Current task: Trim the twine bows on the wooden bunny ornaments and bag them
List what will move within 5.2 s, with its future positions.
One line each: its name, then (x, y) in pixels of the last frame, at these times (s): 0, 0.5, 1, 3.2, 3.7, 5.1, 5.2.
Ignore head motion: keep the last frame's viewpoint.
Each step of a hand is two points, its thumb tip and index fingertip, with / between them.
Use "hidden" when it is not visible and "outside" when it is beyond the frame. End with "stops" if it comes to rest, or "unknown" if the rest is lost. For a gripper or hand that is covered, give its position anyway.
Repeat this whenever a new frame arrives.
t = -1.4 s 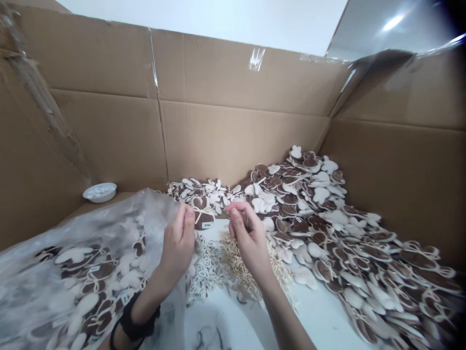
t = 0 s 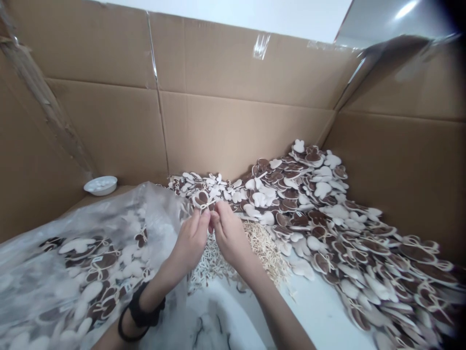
brown and white bunny ornament: (205, 206) (208, 204) (148, 181) hidden hidden hidden hidden
brown and white bunny ornament: hidden hidden hidden hidden (231, 231) (209, 207) (206, 201)
small dark thread snips: hidden hidden (254, 195) (301, 211) (249, 216) (266, 206) (271, 207)
left hand: (205, 211)/(210, 223) (211, 207)/(206, 225) (149, 183)/(157, 199) unknown
right hand: (212, 209)/(214, 222) (214, 212)/(217, 227) (246, 199)/(248, 220) (310, 181)/(295, 182) (241, 201)/(225, 203) (261, 198)/(242, 189) (266, 197)/(245, 190)

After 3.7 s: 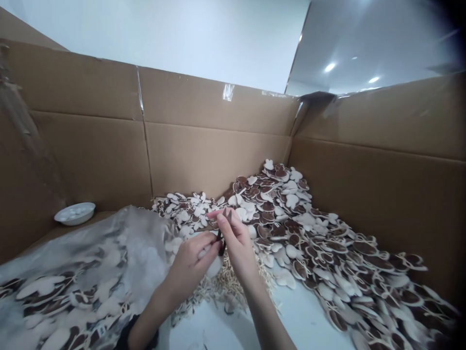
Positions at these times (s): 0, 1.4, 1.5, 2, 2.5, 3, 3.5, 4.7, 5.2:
brown and white bunny ornament: (212, 245) (192, 224) (189, 220) (188, 223) (191, 228) (193, 234) stops
small dark thread snips: (224, 228) (239, 219) (243, 219) (236, 211) (214, 231) (204, 242) hidden (221, 234) hidden
left hand: (220, 241)/(223, 253) (196, 226)/(186, 202) (195, 222)/(186, 203) (180, 214)/(194, 209) (192, 218)/(200, 216) (192, 219)/(203, 225) (188, 219)/(199, 210) (191, 219)/(206, 215) (186, 219)/(198, 210)
right hand: (217, 216)/(204, 219) (234, 212)/(219, 206) (238, 211)/(222, 206) (230, 212)/(222, 225) (204, 221)/(205, 230) (204, 230)/(193, 229) (196, 226)/(195, 239) (224, 210)/(217, 221) (197, 232)/(193, 233)

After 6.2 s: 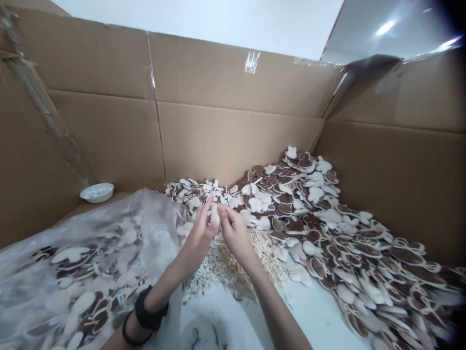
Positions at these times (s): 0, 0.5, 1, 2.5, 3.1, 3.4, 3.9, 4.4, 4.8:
brown and white bunny ornament: (214, 216) (203, 220) (202, 238) (199, 222) (203, 225) (204, 227) (204, 228) (204, 232) (207, 235)
small dark thread snips: hidden hidden (237, 234) (206, 229) (209, 231) (211, 232) (209, 236) (208, 239) (211, 242)
left hand: (216, 217)/(215, 198) (211, 221)/(215, 224) (209, 228)/(192, 258) (191, 204)/(209, 201) (197, 210)/(215, 201) (198, 213)/(217, 203) (199, 216)/(216, 203) (196, 220)/(216, 207) (198, 222)/(213, 204)
right hand: (217, 206)/(216, 223) (210, 217)/(214, 229) (217, 225)/(219, 244) (211, 230)/(206, 208) (212, 224)/(206, 210) (215, 217)/(211, 217) (211, 220)/(211, 219) (210, 227)/(208, 223) (214, 229)/(211, 223)

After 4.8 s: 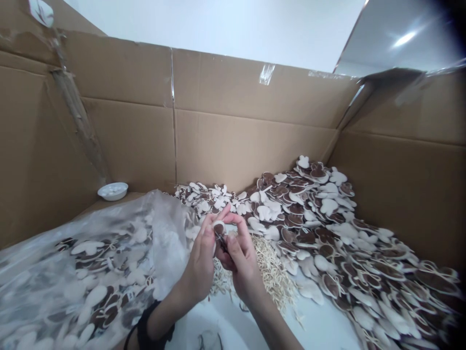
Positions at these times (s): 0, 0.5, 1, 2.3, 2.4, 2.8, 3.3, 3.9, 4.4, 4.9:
brown and white bunny ornament: (219, 238) (218, 238) (227, 242) (236, 245) (237, 249) (235, 269) (254, 220) (237, 237) (224, 251) (235, 265)
small dark thread snips: (224, 245) (261, 242) (254, 238) (264, 263) (261, 261) (243, 256) (272, 217) (273, 248) (269, 250) (265, 251)
left hand: (211, 225)/(226, 208) (214, 219)/(235, 216) (213, 226)/(232, 213) (230, 249)/(225, 262) (228, 248)/(228, 264) (225, 252)/(228, 271) (221, 311)/(231, 328) (223, 260)/(233, 256) (221, 238)/(219, 257) (224, 251)/(245, 248)
right hand: (228, 232)/(224, 227) (270, 229)/(256, 225) (228, 235)/(231, 247) (262, 251)/(237, 244) (257, 252)/(237, 245) (227, 262)/(226, 270) (255, 212)/(257, 219) (243, 242)/(249, 224) (239, 244)/(236, 253) (240, 240)/(240, 262)

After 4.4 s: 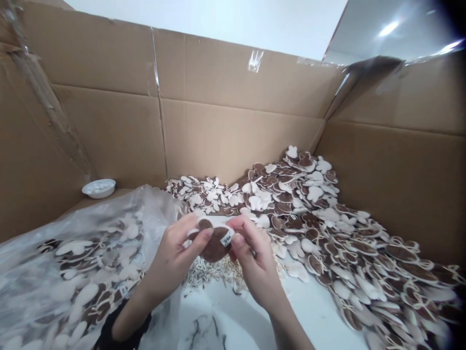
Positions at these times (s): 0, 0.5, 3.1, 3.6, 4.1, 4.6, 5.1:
brown and white bunny ornament: (213, 241) (224, 254) hidden hidden hidden hidden hidden
small dark thread snips: (257, 236) (253, 238) (315, 220) (279, 224) (250, 228) (227, 231) (230, 228)
left hand: (210, 228)/(209, 247) (213, 241)/(234, 237) unknown
right hand: (228, 233)/(226, 242) (229, 229)/(230, 250) (291, 209)/(280, 203) (224, 218)/(213, 211) (241, 205)/(231, 202) (220, 224)/(221, 221) (214, 223)/(223, 235)

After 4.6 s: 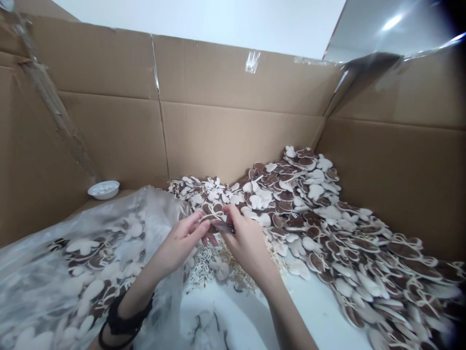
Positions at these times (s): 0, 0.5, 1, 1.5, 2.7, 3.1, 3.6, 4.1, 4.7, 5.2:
brown and white bunny ornament: (213, 218) (210, 221) (213, 236) (211, 237) (173, 218) (194, 228) (196, 223) (192, 223) stops
small dark thread snips: (225, 227) (228, 225) (236, 228) (233, 235) hidden (232, 226) (207, 232) (205, 230) (202, 229) (201, 228)
left hand: (212, 220)/(215, 224) (210, 228)/(204, 236) (215, 229)/(218, 243) (217, 225)/(214, 244) (179, 213)/(194, 224) (196, 208)/(200, 231) (188, 209)/(202, 218) (182, 212)/(196, 213) (183, 213)/(194, 212) (184, 209)/(194, 212)
right hand: (218, 221)/(219, 218) (212, 220)/(221, 232) (214, 218)/(222, 238) (213, 224)/(221, 242) (262, 214)/(263, 224) (236, 226)/(221, 211) (210, 237)/(205, 225) (213, 225)/(203, 221) (210, 230)/(199, 214) (207, 235)/(195, 214)

